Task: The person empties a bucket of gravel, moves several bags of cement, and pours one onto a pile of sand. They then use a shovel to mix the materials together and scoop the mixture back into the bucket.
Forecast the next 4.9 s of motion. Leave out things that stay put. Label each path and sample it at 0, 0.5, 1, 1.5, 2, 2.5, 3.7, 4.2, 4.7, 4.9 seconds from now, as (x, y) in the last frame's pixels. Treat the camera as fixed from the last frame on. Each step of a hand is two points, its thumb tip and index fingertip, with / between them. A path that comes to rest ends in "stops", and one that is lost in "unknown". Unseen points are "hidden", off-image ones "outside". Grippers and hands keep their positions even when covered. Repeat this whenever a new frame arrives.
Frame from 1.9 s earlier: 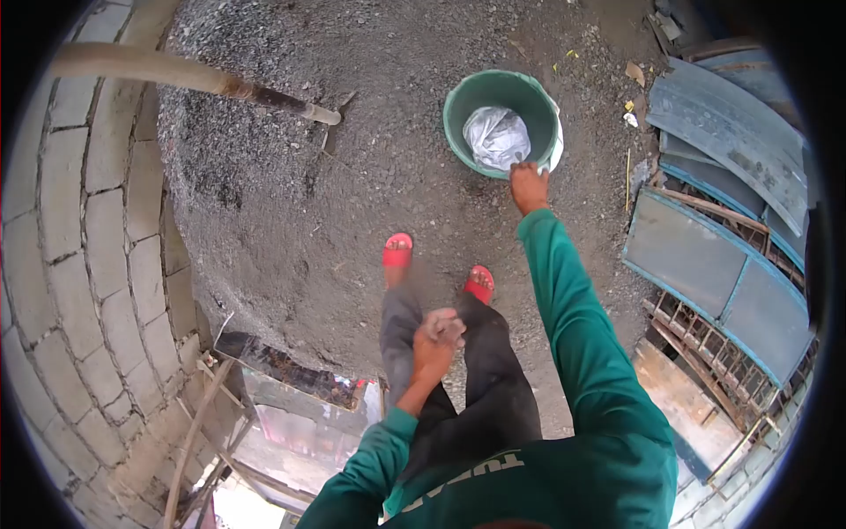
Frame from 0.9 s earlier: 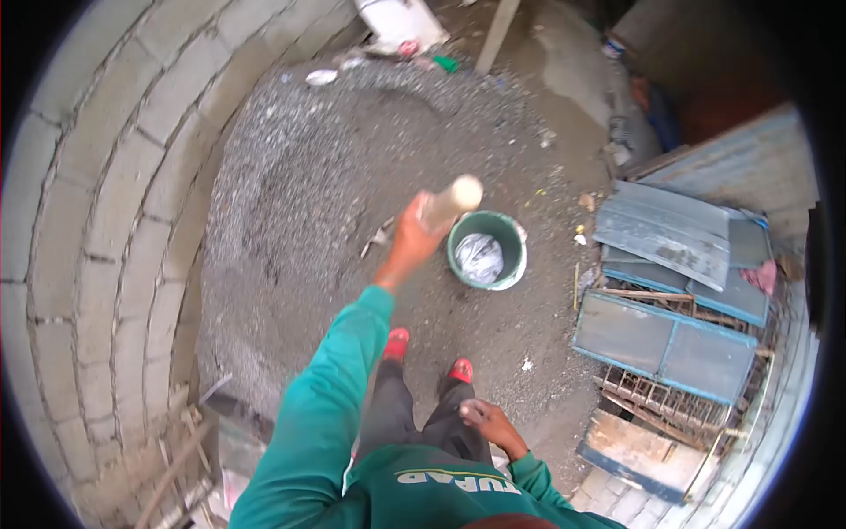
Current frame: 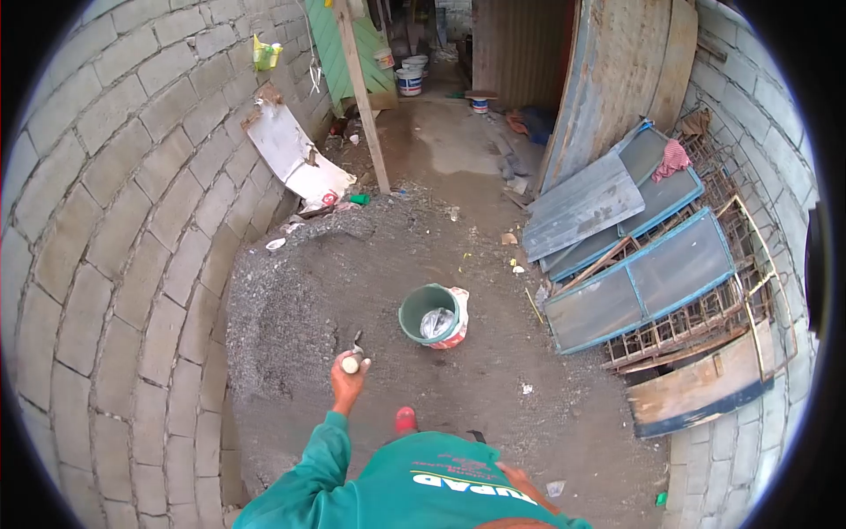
shovel with wooden handle: (353, 358) (341, 364) (343, 367) (346, 373) (367, 373) (377, 373) (478, 476) (418, 412) (391, 417) (392, 416)
left hand: (368, 364)/(352, 355) (362, 372)/(348, 364) (359, 379)/(344, 369) (359, 385)/(342, 375) (385, 378)/(362, 365) (373, 359)/(381, 367) (484, 445)/(480, 449) (420, 378)/(421, 380) (411, 386)/(410, 387) (422, 382)/(421, 385)
right hand: (493, 490)/(489, 472) (491, 492)/(488, 465) (478, 498)/(476, 471) (486, 493)/(475, 472) (475, 387)/(477, 381) (364, 360)/(359, 372) outside (472, 463)/(479, 465) (456, 482)/(465, 483) (464, 490)/(471, 491)

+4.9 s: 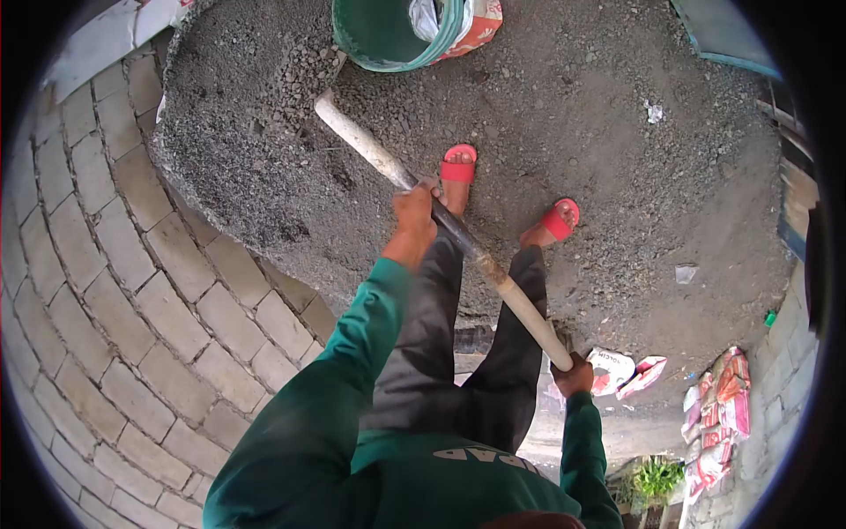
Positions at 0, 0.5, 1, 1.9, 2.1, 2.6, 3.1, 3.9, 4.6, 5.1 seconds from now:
shovel with wooden handle: (431, 205) (484, 168) (519, 256) (429, 154) (421, 176) (465, 194) (500, 240) (424, 159) (465, 194) (481, 238)
left hand: (433, 176)/(433, 182) (487, 136)/(475, 140) (524, 229)/(517, 238) (426, 122)/(422, 128) (419, 146)/(416, 153) (473, 182)/(468, 186) (505, 210)/(498, 219) (424, 134)/(421, 141) (468, 181)/(464, 186) (489, 210)/(481, 219)
right hand: (554, 364)/(565, 361) (557, 393)/(566, 389) (596, 418)/(605, 419) (539, 311)/(551, 310) (540, 339)/(552, 336) (545, 408)/(553, 406) (597, 403)/(608, 402) (576, 304)/(589, 302) (545, 406)/(554, 405) (576, 407)/(587, 408)

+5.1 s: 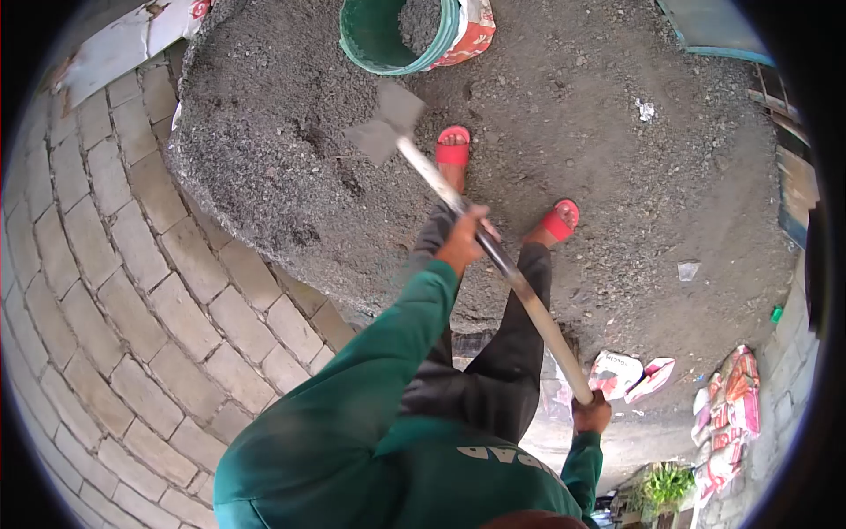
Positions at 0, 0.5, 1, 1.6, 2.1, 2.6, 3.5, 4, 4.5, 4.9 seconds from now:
shovel with wooden handle: (480, 234) (430, 133) (413, 157) (457, 182) (465, 229) (325, 140) (444, 189) (441, 223) (311, 123) (341, 144)
left hand: (486, 207)/(480, 216) (433, 110)/(427, 116) (412, 132)/(407, 138) (463, 169)/(459, 174) (463, 198)/(459, 207) (319, 115)/(318, 120) (439, 166)/(438, 171) (437, 189)/(431, 200) (304, 102)/(300, 106) (329, 122)/(329, 125)
right hand: (578, 399)/(589, 400) (530, 286)/(544, 288) (524, 311)/(537, 311) (540, 409)/(549, 407) (581, 404)/(594, 403) (479, 237)/(495, 231) (539, 409)/(549, 409) (577, 409)/(592, 409) (460, 215)/(477, 210) (489, 257)/(506, 254)

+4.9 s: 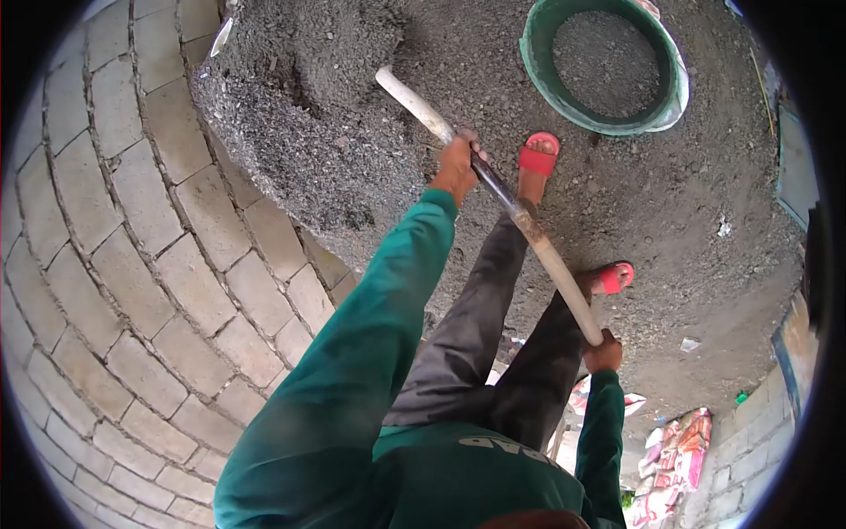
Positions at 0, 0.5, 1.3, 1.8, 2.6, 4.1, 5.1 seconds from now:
shovel with wooden handle: (478, 167) (592, 279) (551, 226) (481, 172) (552, 299) (566, 262) (471, 136)
left hand: (473, 134)/(474, 139) (614, 279)/(606, 274) (562, 215)/(560, 208) (474, 140)/(472, 147) (565, 261)/(559, 270) (598, 264)/(591, 269) (468, 106)/(462, 114)
right hand: (585, 336)/(598, 337) (569, 458)/(575, 456) (635, 408)/(641, 410) (589, 339)/(601, 341) (594, 438)/(605, 437) (582, 432)/(591, 427) (606, 319)/(619, 319)

